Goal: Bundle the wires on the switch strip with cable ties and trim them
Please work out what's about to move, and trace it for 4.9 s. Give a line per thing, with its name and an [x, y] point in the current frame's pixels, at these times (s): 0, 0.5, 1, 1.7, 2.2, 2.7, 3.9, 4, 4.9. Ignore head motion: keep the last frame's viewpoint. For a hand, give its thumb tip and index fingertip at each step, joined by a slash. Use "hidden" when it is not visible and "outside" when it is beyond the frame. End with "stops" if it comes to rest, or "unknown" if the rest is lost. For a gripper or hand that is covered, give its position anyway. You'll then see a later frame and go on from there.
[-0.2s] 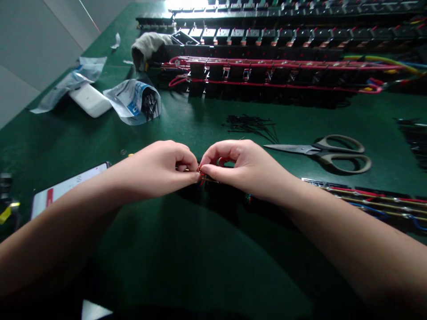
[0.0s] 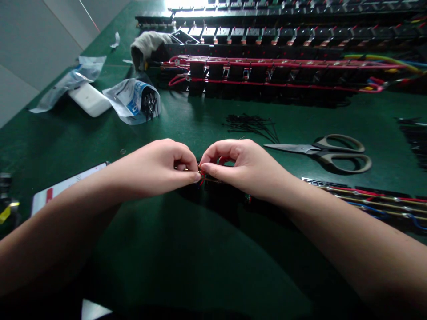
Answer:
left hand: [200, 176]/[191, 182] [199, 177]/[190, 183] [197, 177]/[190, 184] [201, 175]/[193, 181] [200, 176]/[189, 180] [203, 174]/[198, 175] [191, 175]/[189, 175] [189, 177]/[187, 177] [193, 194]/[195, 196]
right hand: [202, 167]/[201, 171] [201, 166]/[200, 170] [205, 164]/[199, 170] [205, 169]/[199, 172] [204, 170]/[201, 171] [204, 169]/[203, 174] [208, 161]/[204, 161] [206, 165]/[200, 166] [213, 152]/[206, 152]

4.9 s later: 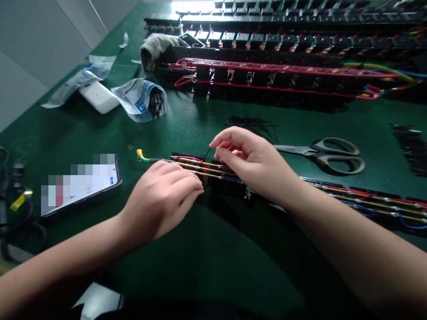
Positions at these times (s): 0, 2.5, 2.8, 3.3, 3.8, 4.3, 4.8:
scissors with grey and black handles: [312, 152] [265, 211] [266, 210] [259, 211] stops
left hand: [197, 187]/[199, 190] [188, 189]/[192, 191] [185, 193]/[189, 190] [186, 194]/[190, 192] [187, 196]/[190, 194] [184, 199]/[190, 195] [188, 195]/[192, 193]
right hand: [218, 148]/[211, 149] [267, 229]/[279, 235] [267, 234]/[283, 239] [257, 231]/[270, 240] [254, 229]/[265, 237] [254, 227]/[271, 234] [256, 226]/[272, 236]

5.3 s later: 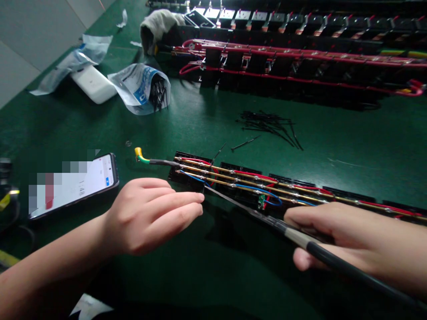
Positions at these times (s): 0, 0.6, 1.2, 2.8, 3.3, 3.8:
scissors with grey and black handles: [285, 229] [279, 228] [278, 230] [328, 188] [320, 176] [278, 193]
black cable tie: [208, 172] [209, 173] [208, 173] [216, 158] [214, 162] [212, 160]
left hand: [191, 212]/[197, 207] [193, 212]/[198, 208] [194, 211]/[198, 208] [222, 139]/[220, 144] [221, 146]/[221, 147] [215, 144]/[217, 145]
right hand: [283, 257]/[287, 255] [274, 255]/[285, 256] [273, 251]/[290, 257] [317, 211]/[330, 199] [306, 218]/[313, 181] [272, 226]/[296, 211]

